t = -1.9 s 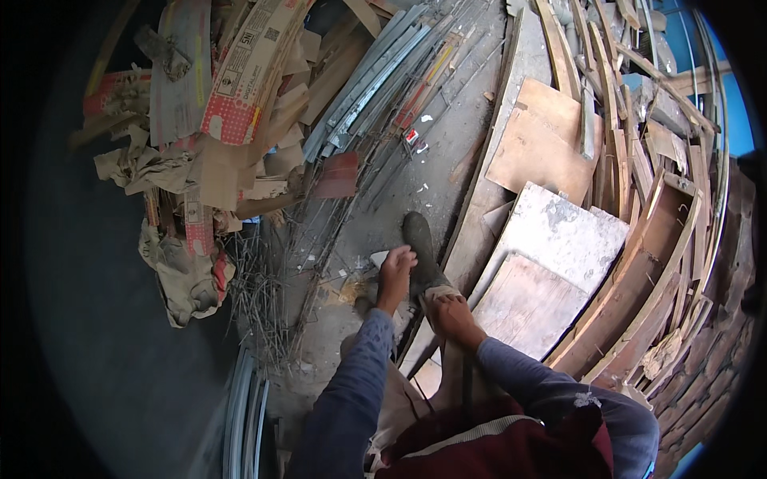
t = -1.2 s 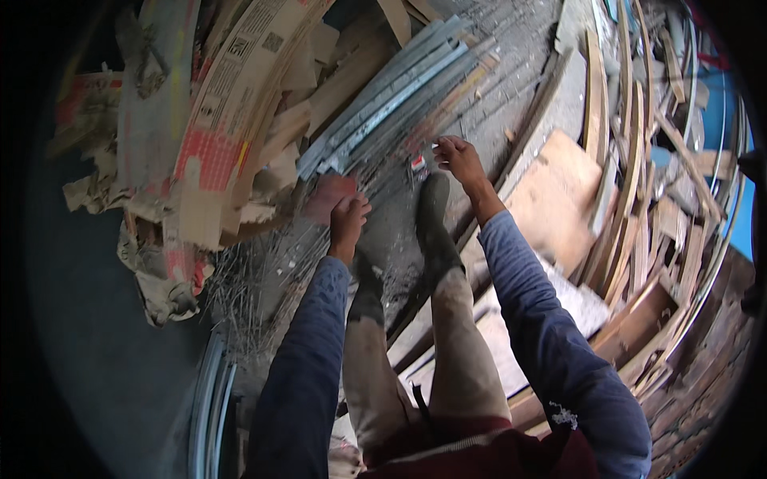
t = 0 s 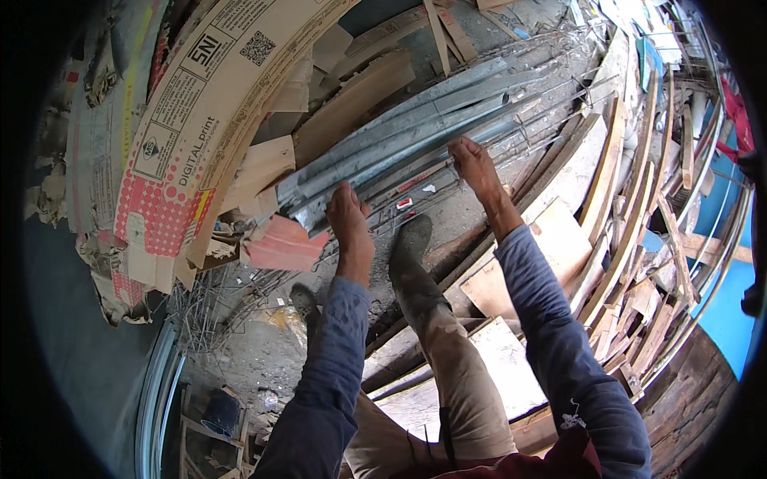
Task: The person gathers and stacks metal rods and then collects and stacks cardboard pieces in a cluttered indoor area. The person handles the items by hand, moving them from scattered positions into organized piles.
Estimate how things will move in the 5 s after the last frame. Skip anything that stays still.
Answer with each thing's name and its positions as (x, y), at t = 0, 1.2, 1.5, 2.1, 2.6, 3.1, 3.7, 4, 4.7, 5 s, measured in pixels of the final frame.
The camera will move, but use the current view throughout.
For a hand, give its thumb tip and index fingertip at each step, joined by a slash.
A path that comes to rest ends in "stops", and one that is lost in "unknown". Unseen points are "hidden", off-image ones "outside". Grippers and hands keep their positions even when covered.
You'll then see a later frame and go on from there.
bundle of grey metal channels: (401, 134) (315, 372) (260, 385) (169, 302) stops
rebar cage: (443, 168) (443, 168) (443, 168) (443, 168) (443, 168) (390, 222) (394, 310) (388, 334) (320, 395) (328, 389)
left hand: (341, 180)/(350, 197) (268, 401)/(280, 413) (234, 415)/(239, 418) (183, 366)/(180, 360) (317, 360)/(322, 354) (339, 268)/(327, 254) (340, 345)/(342, 344) (297, 400)/(291, 396) (320, 395)/(318, 391) (320, 417)/(318, 412)
right hand: (453, 142)/(452, 156) (333, 403)/(348, 403) (264, 420)/(262, 414) (176, 352)/(176, 349) (384, 340)/(386, 338) (439, 214)/(443, 209) (473, 261)/(465, 276) (409, 340)/(399, 347) (390, 344)/(385, 330) (379, 301)/(382, 297)

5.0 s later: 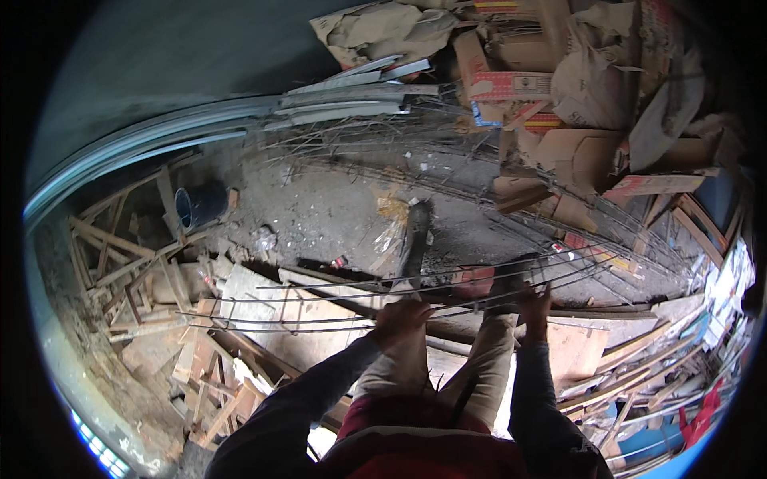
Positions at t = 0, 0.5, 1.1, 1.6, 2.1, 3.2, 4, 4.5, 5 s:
rebar cage: (413, 297) (338, 273) (282, 146) (339, 120) (350, 101) (356, 109) stops
short rebar cage: (569, 261) (569, 261) (569, 261) (569, 261) (569, 261) (569, 261) (545, 270) (482, 276) (357, 260)
left hand: (433, 315)/(427, 309) (283, 285)/(277, 279) (187, 185)/(185, 181) (334, 252)/(329, 239) (341, 292)/(347, 290) (440, 249)/(437, 245) (526, 284)/(535, 269) (450, 282)/(451, 263) (383, 265)/(375, 259)
right hand: (536, 282)/(528, 281) (418, 277)/(407, 278) (258, 142)/(258, 146) (317, 101)/(319, 104) (301, 86)/(309, 83) (514, 264)/(513, 261) (577, 274)/(572, 272) (504, 284)/(498, 280) (329, 285)/(328, 273)

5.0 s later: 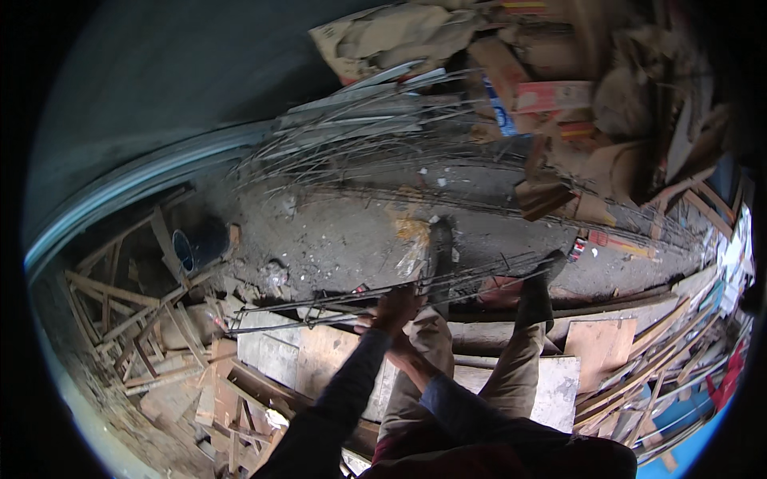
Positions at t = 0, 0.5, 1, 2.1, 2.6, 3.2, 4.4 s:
short rebar cage: (389, 293) (311, 182) (356, 129) stops
long narrow rebar cage: (491, 206) (491, 206) (491, 206) (549, 223) (513, 243) (520, 257) (508, 272)
left hand: (423, 298)/(413, 292) (265, 207)/(254, 208) (297, 110)/(291, 101) (467, 214)/(470, 209) (484, 241)/(479, 231) (494, 267)/(483, 250) (526, 283)/(503, 268)
right hand: (369, 329)/(364, 315) (451, 319)/(446, 319) (496, 332)/(487, 329) (522, 336)/(509, 332) (534, 337)/(522, 333) (538, 340)/(526, 337) (598, 269)/(586, 260)

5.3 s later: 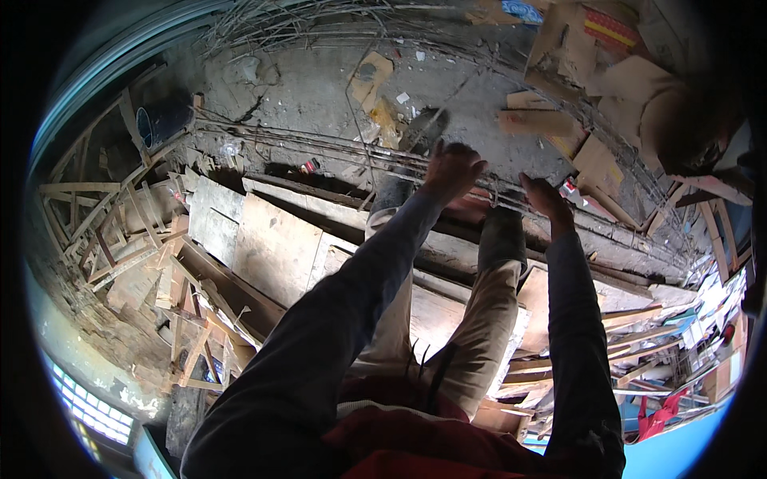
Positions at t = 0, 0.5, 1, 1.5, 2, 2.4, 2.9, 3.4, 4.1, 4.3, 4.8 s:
long narrow rebar cage: (461, 180) (459, 183) (452, 189) (439, 176) (442, 215) (467, 242) (421, 224) (398, 222) (361, 202) (327, 181) (276, 103)
thin bent metal rod: (349, 93) (357, 92) (354, 97) (323, 86) (360, 86) stops
left hand: (485, 162)/(468, 153) (362, 116)/(360, 118) (360, 117)/(365, 119) (319, 101)/(326, 101) (458, 235)/(472, 192) (396, 262)/(419, 223) (370, 248)/(374, 218) (385, 269)/(390, 240) (312, 240)/(316, 221) (241, 201)/(237, 179) (181, 110)/(182, 91)
right hand: (520, 181)/(524, 182) (512, 185)/(520, 188) (502, 195)/(515, 198) (496, 190)/(504, 194) (469, 215)/(476, 214) (412, 235)/(426, 230) (428, 233)/(461, 219) (568, 257)/(546, 246) (549, 264)/(538, 268) (491, 259)/(466, 265) (227, 119)/(228, 103)

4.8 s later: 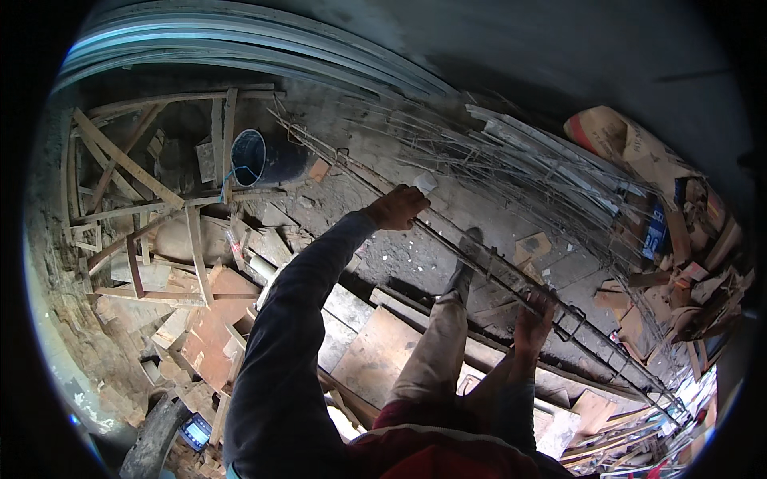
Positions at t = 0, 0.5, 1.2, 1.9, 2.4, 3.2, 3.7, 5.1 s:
long narrow rebar cage: (473, 251) (501, 247) (584, 174) stops
rebar cage with splayed ends: (637, 299) (637, 299) (637, 299) (637, 299) (637, 299) (638, 314) (644, 341) (610, 344)
left hand: (410, 221)/(426, 203) (352, 170)/(366, 153) (369, 211)/(361, 192) (455, 247)/(456, 240) (550, 305)/(544, 300) (572, 294)/(560, 295) (561, 323)/(550, 320) (549, 325)/(543, 319)
right hand: (558, 308)/(553, 292) (475, 227)/(484, 214) (384, 121)/(382, 122) (521, 364)/(522, 363) (539, 390)/(551, 385) (553, 399)/(558, 394) (551, 395)/(556, 391) (582, 334)/(578, 332)

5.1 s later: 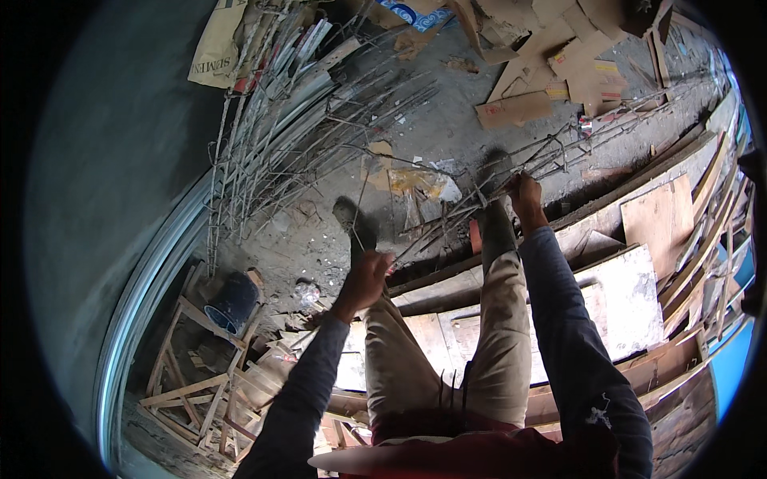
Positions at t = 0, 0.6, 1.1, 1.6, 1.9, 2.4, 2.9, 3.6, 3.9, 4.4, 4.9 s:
rebar cage with splayed ends: (545, 158) (522, 136) (521, 124) (528, 140) (536, 139) (536, 142) (541, 151) (533, 156) (519, 149) (522, 132) (522, 132)
thin bent metal rod: (363, 192) (376, 157) (374, 150) (375, 164) (372, 159) (364, 159) (362, 159) (376, 150) (389, 157) (398, 143) (402, 137)
left hand: (387, 256)/(388, 250) (375, 182)/(377, 195) (374, 173)/(370, 180) (371, 187)/(369, 193) (369, 186)/(369, 193) (360, 187)/(353, 191) (352, 184)/(345, 186) (363, 172)/(361, 173) (383, 181)/(383, 180) (391, 169)/(396, 172) (315, 160)/(330, 158)
right hand: (523, 168)/(515, 172) (509, 139)/(503, 139) (503, 127)/(497, 129) (516, 142)/(510, 145) (512, 142)/(507, 146) (517, 152)/(510, 158) (524, 158)/(515, 164) (507, 170)/(506, 171) (507, 154)/(503, 155) (413, 135)/(411, 124) (401, 133)/(405, 131)

